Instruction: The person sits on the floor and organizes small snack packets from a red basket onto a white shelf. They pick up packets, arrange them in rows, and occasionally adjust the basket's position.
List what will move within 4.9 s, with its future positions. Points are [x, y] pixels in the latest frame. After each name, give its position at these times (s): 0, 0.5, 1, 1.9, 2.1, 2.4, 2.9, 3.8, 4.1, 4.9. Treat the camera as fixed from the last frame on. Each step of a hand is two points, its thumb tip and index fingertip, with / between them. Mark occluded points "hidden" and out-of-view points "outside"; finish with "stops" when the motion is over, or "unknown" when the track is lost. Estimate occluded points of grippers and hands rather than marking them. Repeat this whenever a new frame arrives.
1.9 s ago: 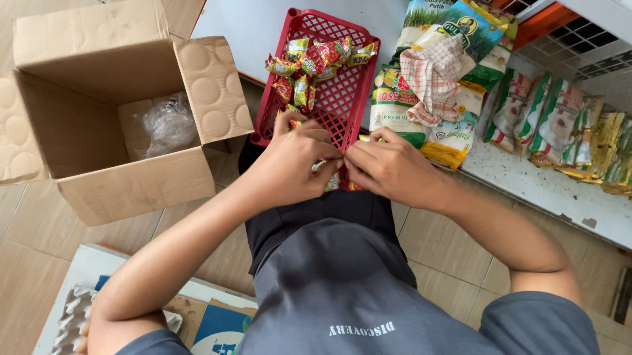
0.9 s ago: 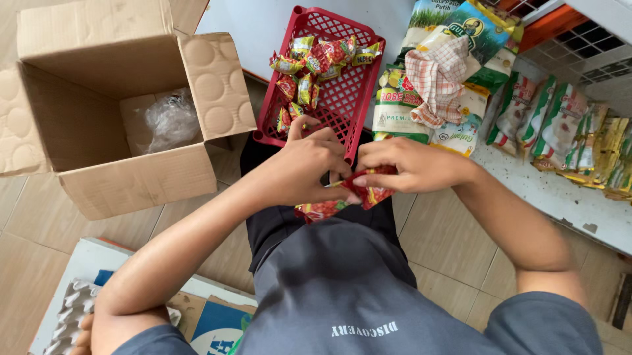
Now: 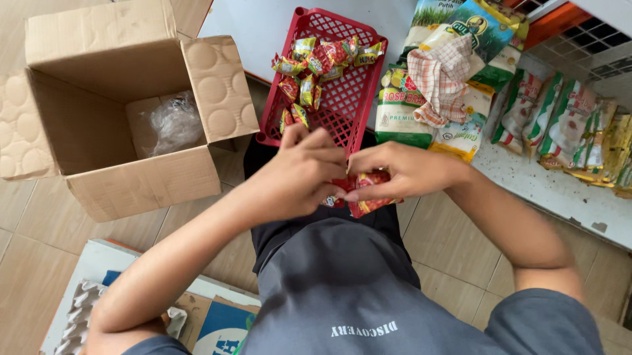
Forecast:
red and yellow snack packet strip: [357, 189] [349, 177] [354, 186] [372, 209] [384, 213] [420, 159] [406, 119] [350, 184] [352, 189] [295, 180]
small red snack packet: hidden hidden hidden hidden hidden [295, 161] [335, 98] [352, 106] stops
left hand: [335, 198]/[340, 184] [339, 167]/[341, 156] [334, 190]/[332, 185] [343, 207]/[350, 204] [349, 210]/[358, 207] [289, 159]/[306, 147] [342, 109]/[329, 78] [356, 187]/[354, 168] [355, 182]/[351, 172] [277, 178]/[280, 164]
right hand: [355, 201]/[353, 189] [353, 164]/[354, 168] [341, 194]/[351, 180] [366, 212]/[365, 206] [377, 210]/[378, 210] [481, 122]/[467, 141] [431, 94]/[427, 93] [361, 164]/[357, 162] [364, 176]/[360, 168] [295, 165]/[295, 160]

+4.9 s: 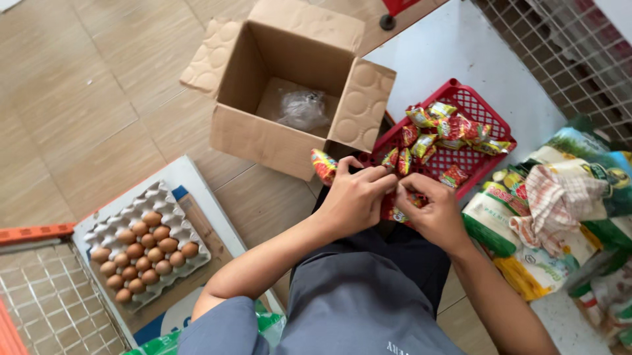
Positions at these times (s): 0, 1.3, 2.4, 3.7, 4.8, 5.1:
red and yellow snack packet strip: [393, 205] [468, 198] [447, 232] [448, 249] [439, 255] [447, 252]
left hand: [382, 193]/[394, 185] [450, 208]/[437, 171] [446, 222]/[455, 218] [445, 238]/[450, 231] [424, 245]/[430, 242] [432, 240]/[435, 237]
right hand: [399, 194]/[401, 190] [477, 218]/[480, 209] [456, 233]/[466, 224] [460, 236]/[451, 233] [435, 258]/[431, 250] [443, 249]/[450, 245]

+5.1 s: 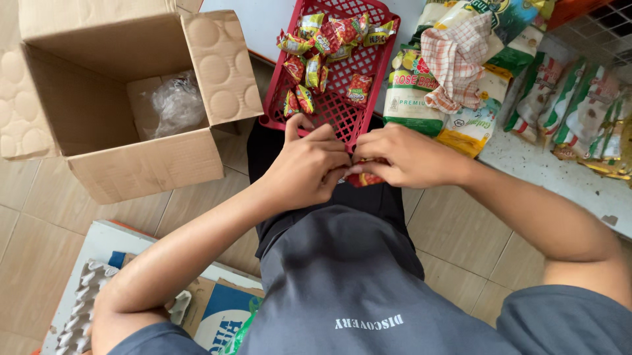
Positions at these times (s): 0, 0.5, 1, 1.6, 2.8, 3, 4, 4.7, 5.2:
red and yellow snack packet strip: [360, 176] [354, 168] [360, 177] [367, 167] [372, 156] [348, 174] [365, 190] [368, 186] [361, 188]
left hand: [342, 174]/[342, 170] [342, 167]/[340, 155] [333, 185]/[334, 176] [341, 178]/[341, 168] [352, 153]/[353, 149] [348, 155]/[346, 154] [349, 173]/[353, 167] [340, 173]/[352, 159] [345, 177]/[349, 171]
right hand: [356, 175]/[361, 166] [356, 156]/[362, 161] [354, 191]/[357, 179] [367, 177]/[361, 171] [403, 101]/[406, 105] [396, 125]/[401, 103] [365, 178]/[364, 166] [360, 157]/[356, 162] [365, 176]/[369, 176]

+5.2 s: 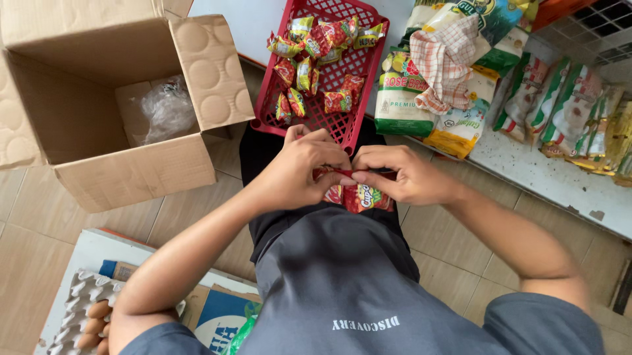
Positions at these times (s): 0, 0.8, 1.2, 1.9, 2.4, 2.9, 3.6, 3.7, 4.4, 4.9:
red and yellow snack packet strip: [355, 192] [354, 187] [349, 182] [353, 177] [347, 172] [345, 176] [408, 146] [403, 133] [343, 108] [326, 114]
red and yellow snack packet strip: [289, 105] [289, 105] [289, 105] [289, 105] [289, 105] [289, 105] [289, 105] [289, 105] [298, 99] [305, 109]
small red snack packet: hidden hidden hidden hidden hidden hidden [252, 152] [242, 142] [329, 76] [329, 76]
left hand: [339, 182]/[344, 176] [338, 192]/[342, 178] [333, 184]/[336, 177] [331, 181]/[340, 171] [329, 170]/[332, 158] [331, 196]/[329, 178] [283, 153]/[277, 146] [273, 136]/[268, 132] [304, 92]/[286, 70] [297, 131]/[294, 104]
right hand: [359, 181]/[363, 180] [356, 195]/[355, 183] [356, 180]/[353, 180] [354, 190]/[360, 180] [348, 167]/[347, 170] [346, 196]/[349, 182] [403, 132]/[401, 124] [402, 122]/[403, 112] [350, 112]/[360, 89] [346, 131]/[348, 113]

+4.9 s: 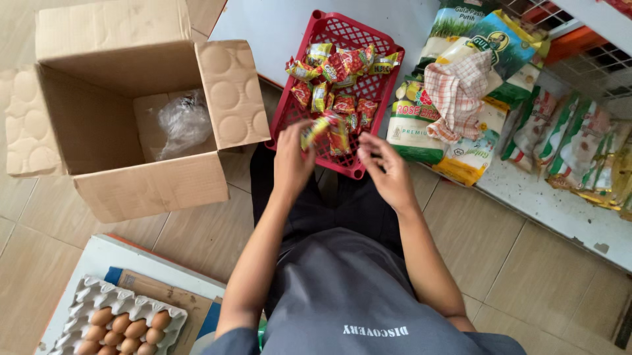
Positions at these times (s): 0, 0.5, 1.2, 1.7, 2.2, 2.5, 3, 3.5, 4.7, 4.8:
red and yellow snack packet strip: [320, 130] [367, 188] [372, 209] [368, 210] [365, 210] [371, 194] [360, 216] [362, 221] [372, 212] [372, 214]
left hand: [310, 149]/[309, 123] [358, 218]/[348, 177] [363, 204]/[362, 190] [358, 203]/[360, 193] [352, 207]/[356, 196] [330, 159]/[338, 150] [359, 214]/[356, 196] [357, 210]/[356, 198] [353, 200]/[358, 192] [351, 203]/[358, 193]
right hand: [360, 153]/[362, 134] [383, 205]/[379, 178] [380, 220]/[376, 196] [369, 206]/[375, 197] [374, 210]/[373, 201] [378, 212]/[369, 214] [387, 202]/[378, 175] [373, 202]/[369, 195] [367, 194]/[369, 197] [365, 190]/[367, 196]

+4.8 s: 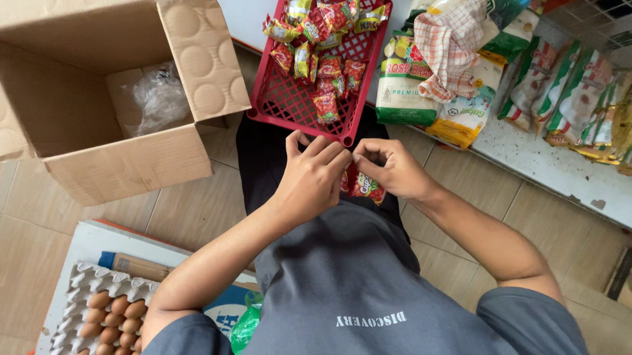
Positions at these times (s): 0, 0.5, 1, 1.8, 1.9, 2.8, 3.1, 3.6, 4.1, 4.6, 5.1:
red and yellow snack packet strip: [361, 182] [360, 188] [347, 175] [361, 190] [360, 189] [346, 177] [347, 179] [344, 172] [347, 175] [339, 179] [334, 179]
left hand: [339, 173]/[346, 161] [345, 176]/[346, 167] [338, 179]/[340, 172] [339, 179]/[343, 163] [336, 174]/[340, 162] [342, 160]/[338, 156] [342, 189]/[330, 172] [337, 169]/[337, 159] [332, 182]/[329, 173] [330, 185]/[326, 177] [331, 179]/[325, 174]
right hand: [353, 160]/[356, 167] [368, 173]/[363, 168] [355, 178]/[362, 170] [346, 164]/[347, 171] [345, 163]/[345, 170] [356, 146]/[354, 155] [352, 182]/[354, 167] [351, 158]/[348, 159] [345, 183]/[350, 172] [338, 179]/[338, 178] [339, 170]/[342, 176]

